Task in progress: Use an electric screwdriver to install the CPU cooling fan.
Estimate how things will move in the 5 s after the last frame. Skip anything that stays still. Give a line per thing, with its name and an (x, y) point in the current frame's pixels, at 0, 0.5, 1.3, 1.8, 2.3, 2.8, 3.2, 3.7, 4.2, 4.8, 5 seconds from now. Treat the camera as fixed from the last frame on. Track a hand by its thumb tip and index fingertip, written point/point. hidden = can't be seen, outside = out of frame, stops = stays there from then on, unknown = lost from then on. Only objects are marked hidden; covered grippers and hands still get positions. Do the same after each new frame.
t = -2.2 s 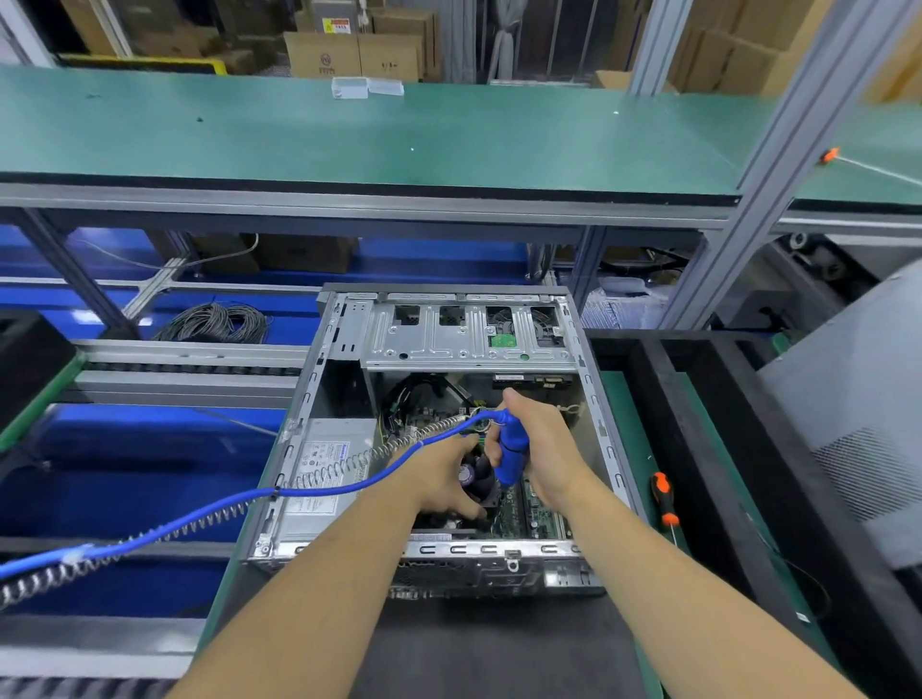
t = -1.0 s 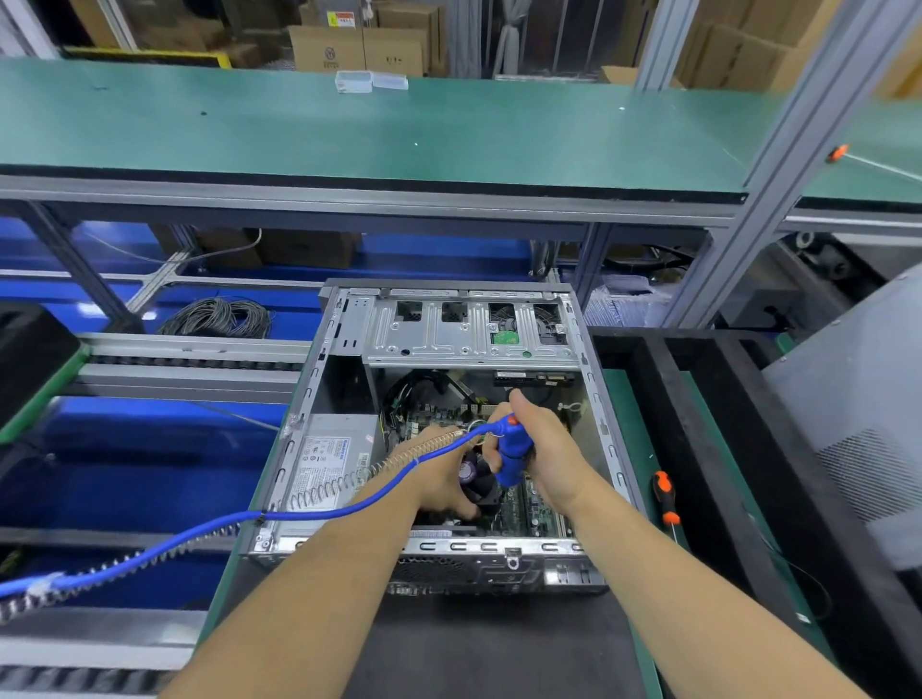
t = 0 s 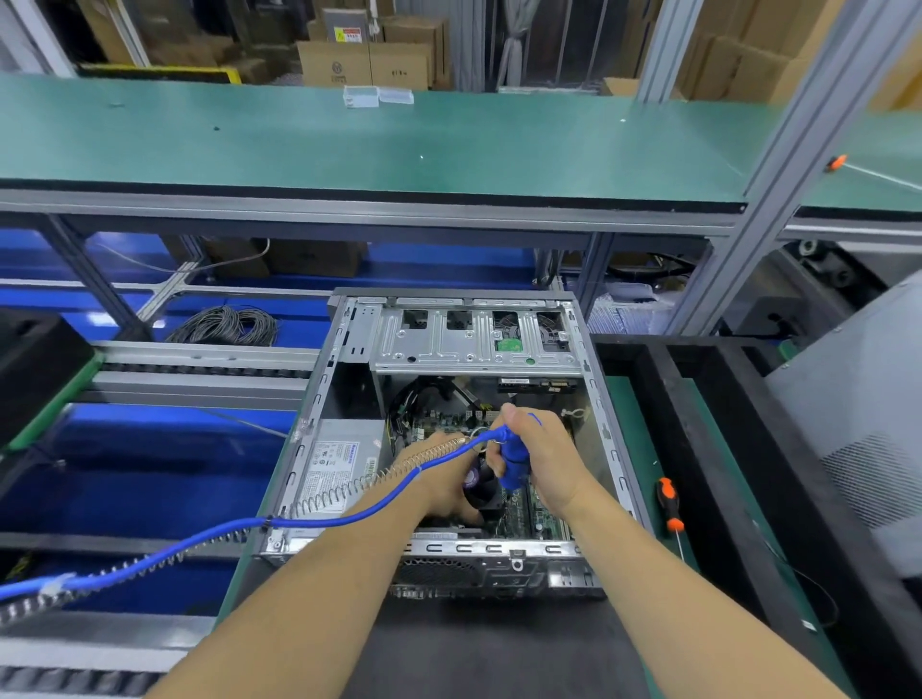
blue electric screwdriver: (514, 460) (429, 444) (417, 457) (412, 465) (412, 470) (417, 456) (410, 466) (419, 460) (425, 380) (240, 586) outside
left hand: (480, 523)/(475, 472) (385, 411)/(379, 431) (389, 415)/(377, 433) (390, 416)/(376, 433) (390, 412)/(377, 429) (391, 418)/(377, 433) (388, 419)/(379, 431) (390, 411)/(377, 430) (413, 430)/(413, 417) (291, 417)/(253, 463) (205, 501)/(172, 553)
right hand: (498, 408)/(508, 451) (425, 385)/(416, 431) (398, 413)/(402, 455) (398, 430)/(406, 462) (393, 436)/(401, 472) (403, 397)/(397, 452) (394, 421)/(394, 455) (401, 416)/(410, 453) (411, 403)/(418, 365) (252, 614)/(223, 569) outside/(141, 690)

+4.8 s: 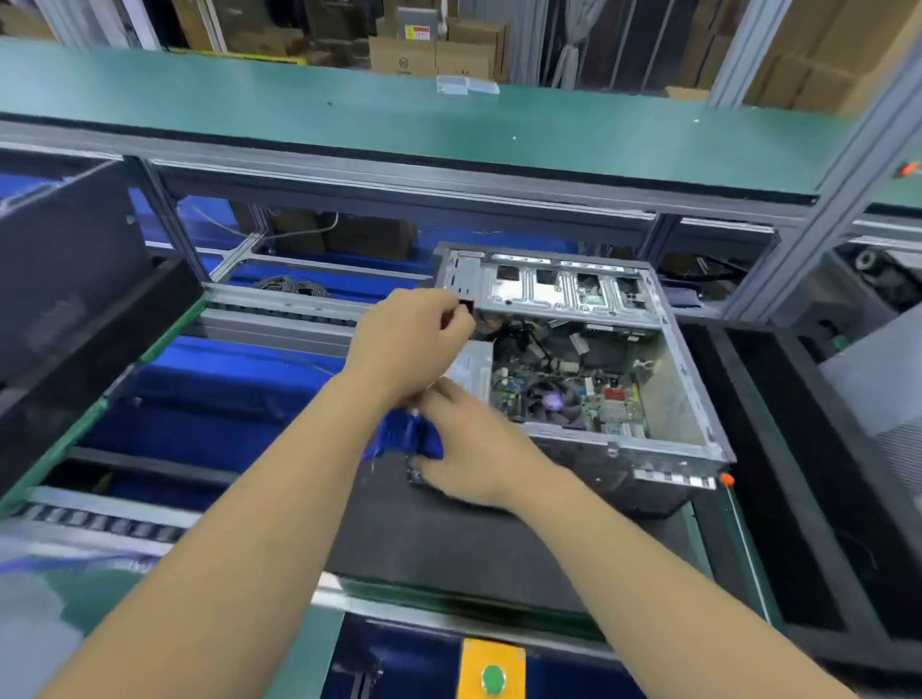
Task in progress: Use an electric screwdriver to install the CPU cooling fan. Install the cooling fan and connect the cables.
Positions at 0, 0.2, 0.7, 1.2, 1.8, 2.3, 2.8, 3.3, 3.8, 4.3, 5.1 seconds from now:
blue electric screwdriver: (406, 435) (305, 556) outside hidden hidden hidden hidden hidden hidden hidden hidden
CPU cooling fan with heatsink: (552, 402) (552, 402) (552, 402) (552, 402) (547, 416) (567, 352) (764, 311) (877, 527) (841, 556) (844, 549) (850, 540)
left hand: (457, 310)/(433, 337) (377, 373)/(354, 406) (281, 496)/(253, 528) (386, 370)/(366, 403) (534, 369)/(533, 366) (560, 340)/(543, 290) (768, 262)/(749, 216) (857, 429)/(876, 390) (851, 444)/(871, 413) (740, 374)/(742, 367) (535, 368)/(537, 371)
right hand: (414, 456)/(395, 421) (331, 564)/(307, 520) (254, 691)/(227, 692) (370, 488)/(358, 479) (544, 451)/(525, 374) (555, 370)/(556, 318) (802, 301)/(782, 302) outside/(911, 509) (887, 547)/(862, 538) (792, 392)/(774, 381) (585, 401)/(587, 402)

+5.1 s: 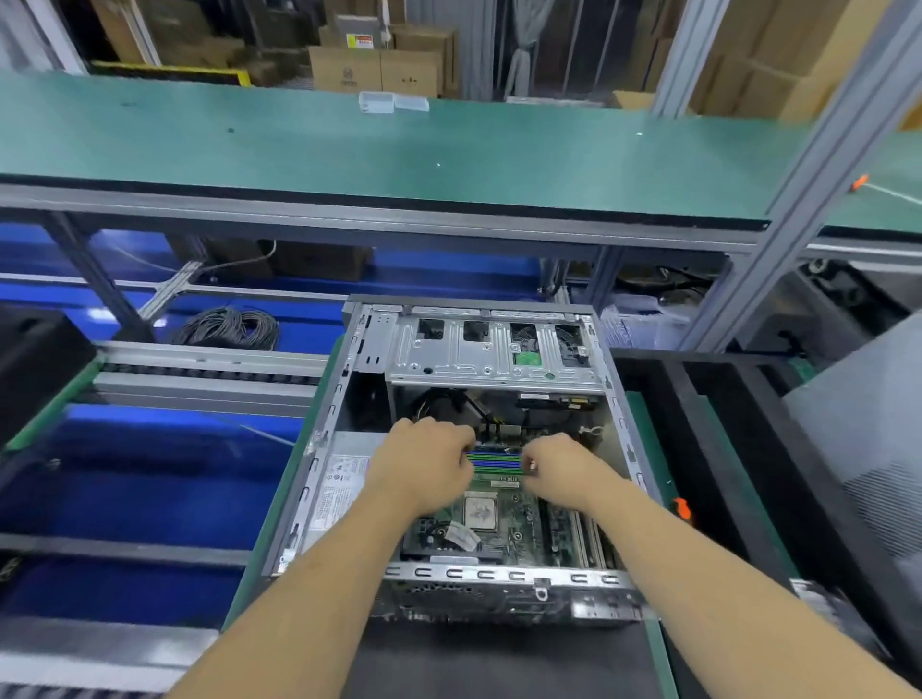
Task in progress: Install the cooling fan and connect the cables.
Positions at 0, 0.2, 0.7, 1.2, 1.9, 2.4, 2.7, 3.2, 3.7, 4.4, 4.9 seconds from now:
square CPU chip: (481, 512) (481, 512) (481, 512) (481, 512) (506, 463) (527, 420) (675, 374) (625, 451) (634, 453) stops
left hand: (460, 453)/(466, 451) (462, 455)/(464, 457) (467, 457)/(469, 457) (465, 453)/(472, 454) (463, 455)/(471, 456) (477, 429)/(476, 419) (525, 413)/(525, 405) (633, 414)/(621, 409) (583, 397)/(583, 385) (439, 425)/(440, 431) (426, 438)/(413, 455)
right hand: (527, 478)/(530, 477) (492, 534)/(498, 512) (503, 538)/(508, 528) (514, 474)/(495, 469) (483, 527)/(483, 513) (522, 445)/(522, 407) (657, 393)/(676, 366) (626, 475)/(625, 447) (651, 400)/(636, 386) (544, 448)/(552, 462) (542, 453)/(541, 463)

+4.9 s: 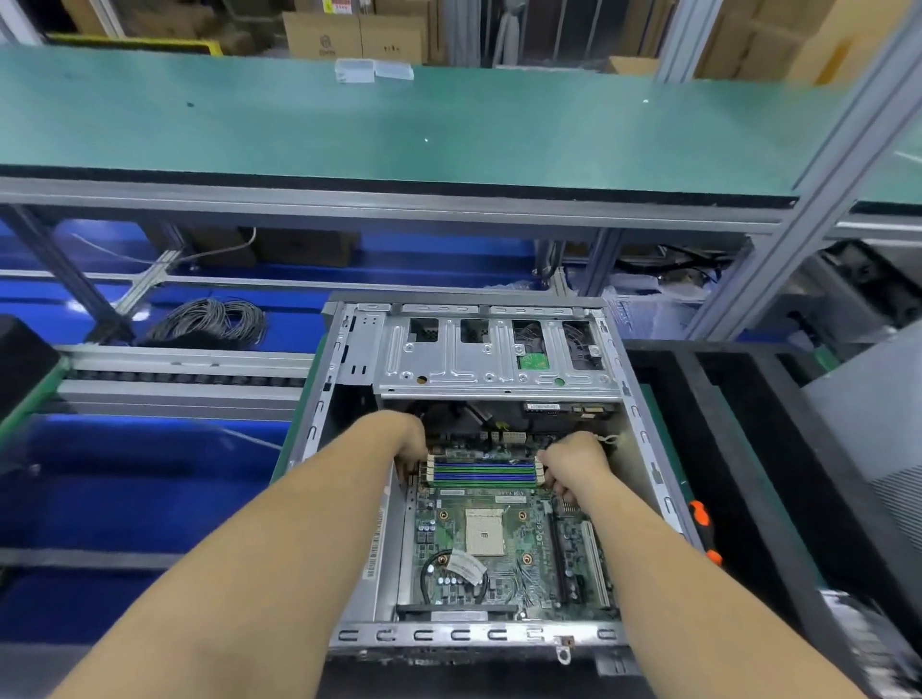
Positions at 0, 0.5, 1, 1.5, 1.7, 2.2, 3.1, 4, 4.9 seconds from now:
green RAM stick: (484, 483) (484, 483) (484, 483) (484, 483) (484, 483) (488, 453) (669, 438) hidden hidden
left hand: (422, 449)/(409, 467) (420, 451)/(415, 482) (411, 454)/(411, 468) (445, 448)/(426, 467) (436, 454)/(426, 467) (472, 460)/(465, 445) (532, 390)/(523, 403) (434, 439)/(433, 445) (440, 431)/(437, 442)
right hand: (550, 460)/(548, 471) (549, 458)/(551, 465) (544, 454)/(534, 454) (518, 459)/(504, 448) (522, 460)/(503, 452) (522, 457)/(517, 457) (676, 439)/(669, 426) (618, 377)/(602, 382) (517, 511)/(499, 505)

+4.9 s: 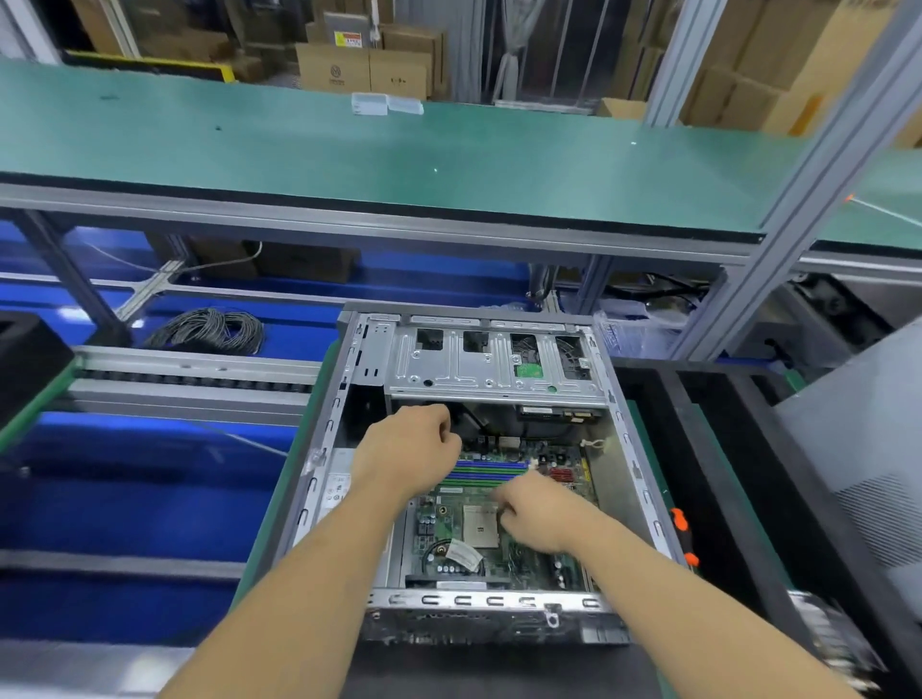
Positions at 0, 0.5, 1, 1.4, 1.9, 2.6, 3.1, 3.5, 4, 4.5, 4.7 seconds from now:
green motherboard: (500, 519) (500, 519) (500, 519) (500, 519) (502, 523) (501, 523) (498, 523) (499, 522) (497, 513) (494, 501) (498, 500)
right hand: (511, 508)/(494, 504) (523, 529)/(514, 532) (556, 533)/(566, 541) (583, 542)/(582, 541) (565, 522)/(569, 527) (577, 530)/(573, 536) (585, 523)/(574, 515) (580, 526)/(572, 518) (575, 510)/(564, 512) (551, 490)/(549, 498) (546, 558)/(546, 558)

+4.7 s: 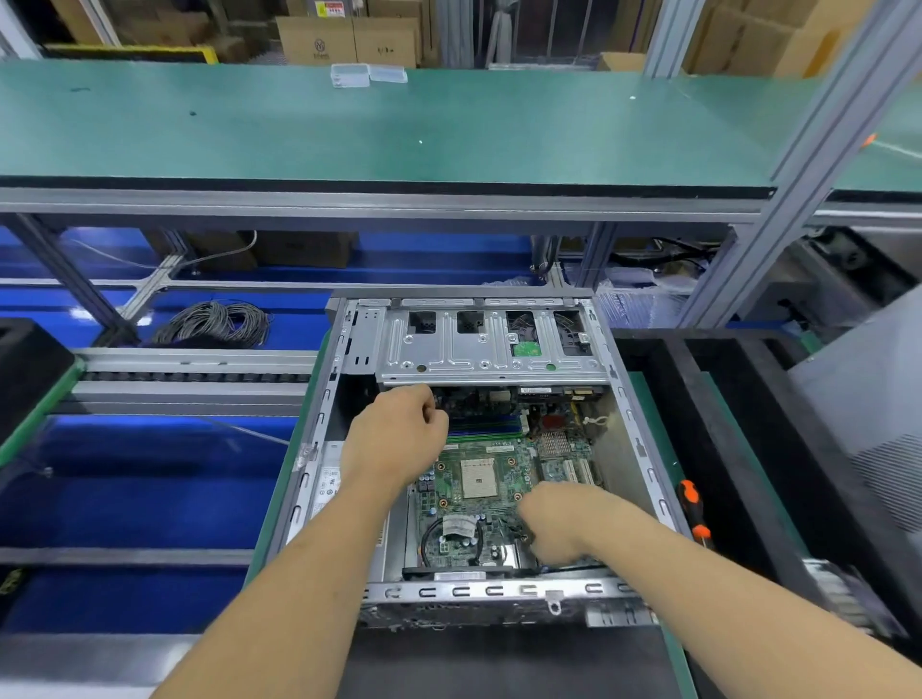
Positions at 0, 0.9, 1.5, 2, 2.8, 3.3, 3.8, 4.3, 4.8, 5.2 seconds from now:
green motherboard: (501, 481) (501, 463) (503, 452) (484, 442) (496, 458) (488, 452) (498, 457) (498, 455) (491, 450) (496, 467)
left hand: (430, 411)/(429, 426) (436, 414)/(433, 426) (472, 523)/(450, 526) (426, 432)/(424, 410) (471, 504)/(461, 436) (486, 493)/(472, 474) (492, 508)/(468, 503) (462, 489)/(477, 439) (472, 491)/(463, 429) (460, 515)/(463, 451)
right hand: (552, 539)/(552, 538) (499, 533)/(521, 509) (501, 510)/(521, 497) (512, 456)/(512, 431) (517, 474)/(516, 443) (506, 472)/(503, 443) (500, 479)/(496, 446) (522, 467)/(515, 444) (515, 456)/(511, 431) (522, 466)/(510, 446)

